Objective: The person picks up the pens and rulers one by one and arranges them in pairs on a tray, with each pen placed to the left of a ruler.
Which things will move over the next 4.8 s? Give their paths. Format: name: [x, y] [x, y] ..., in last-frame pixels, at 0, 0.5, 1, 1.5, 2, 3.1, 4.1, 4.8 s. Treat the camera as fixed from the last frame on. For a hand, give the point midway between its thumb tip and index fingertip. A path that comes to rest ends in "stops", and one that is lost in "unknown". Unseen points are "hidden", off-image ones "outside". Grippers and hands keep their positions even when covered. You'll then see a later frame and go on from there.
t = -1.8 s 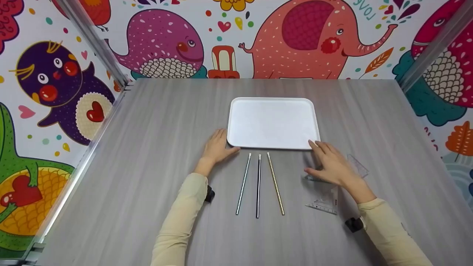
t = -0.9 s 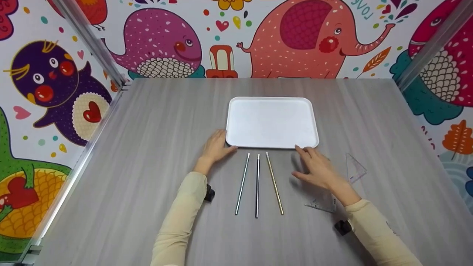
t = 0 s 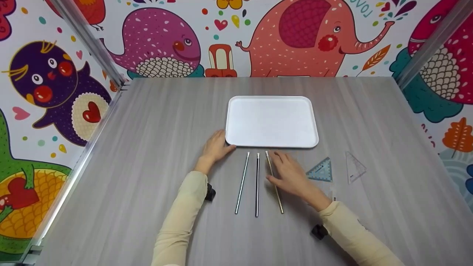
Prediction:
teal pencil: [242, 183] [242, 183] [242, 183] [241, 183] [241, 184] [250, 186] [250, 164] [250, 151]
right hand: [268, 167] [250, 180] [247, 191] [241, 194] [241, 196] [251, 193] [251, 174] [252, 163]

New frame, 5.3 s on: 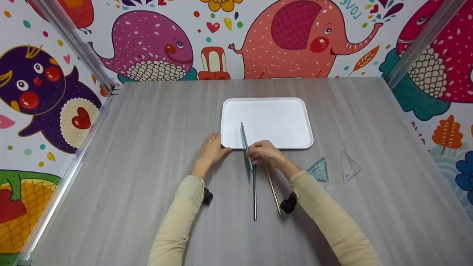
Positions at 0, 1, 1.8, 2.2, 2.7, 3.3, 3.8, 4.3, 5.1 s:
teal pencil: [246, 146] [241, 138] [238, 129] [237, 126] [234, 128] [233, 125] stops
right hand: [247, 157] [242, 146] [240, 136] [235, 134] [233, 134] [232, 131] [230, 137] [230, 136] [229, 133]

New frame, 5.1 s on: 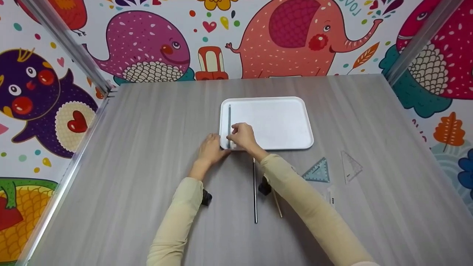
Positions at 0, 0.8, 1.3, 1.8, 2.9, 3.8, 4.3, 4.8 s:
right hand: [228, 134] [233, 136] [245, 157] [269, 176] [312, 195] [325, 205] [325, 209] [323, 204]

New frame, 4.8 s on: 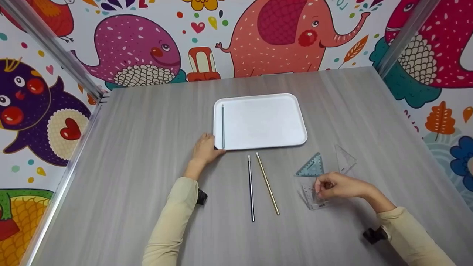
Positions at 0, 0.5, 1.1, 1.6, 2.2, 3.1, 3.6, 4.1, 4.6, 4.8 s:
small clear triangle ruler: [311, 197] [303, 180] [293, 161] [282, 146] [270, 140] [256, 138] [249, 135] [246, 131] [245, 126] [244, 125]
right hand: [319, 199] [311, 183] [300, 163] [287, 151] [275, 145] [261, 142] [254, 138] [251, 132] [249, 127] [248, 126]

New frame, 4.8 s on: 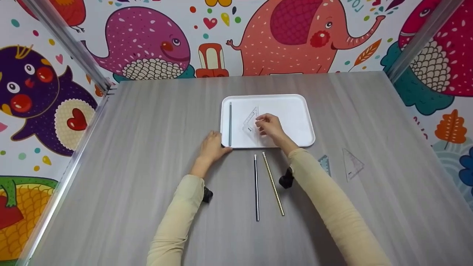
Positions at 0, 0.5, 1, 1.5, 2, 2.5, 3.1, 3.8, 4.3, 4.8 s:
right hand: [256, 125] [253, 124] [248, 125] [247, 127] [247, 126] [248, 125] [249, 125] [251, 122] [255, 124] [259, 134]

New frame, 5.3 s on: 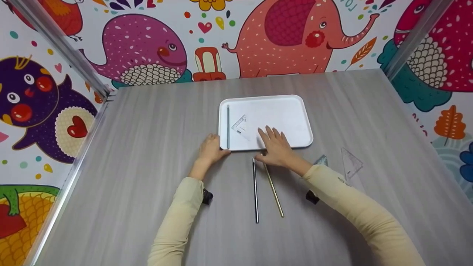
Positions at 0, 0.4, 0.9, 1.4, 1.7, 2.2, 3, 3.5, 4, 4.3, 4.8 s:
dark purple pencil: [256, 190] [256, 190] [256, 190] [256, 190] [256, 190] [258, 190] [259, 191] [262, 192] [262, 190] [263, 184] [265, 177]
right hand: [256, 146] [252, 154] [252, 169] [251, 185] [253, 190] [259, 202] [266, 207] [268, 206] [269, 203] [270, 198] [270, 190]

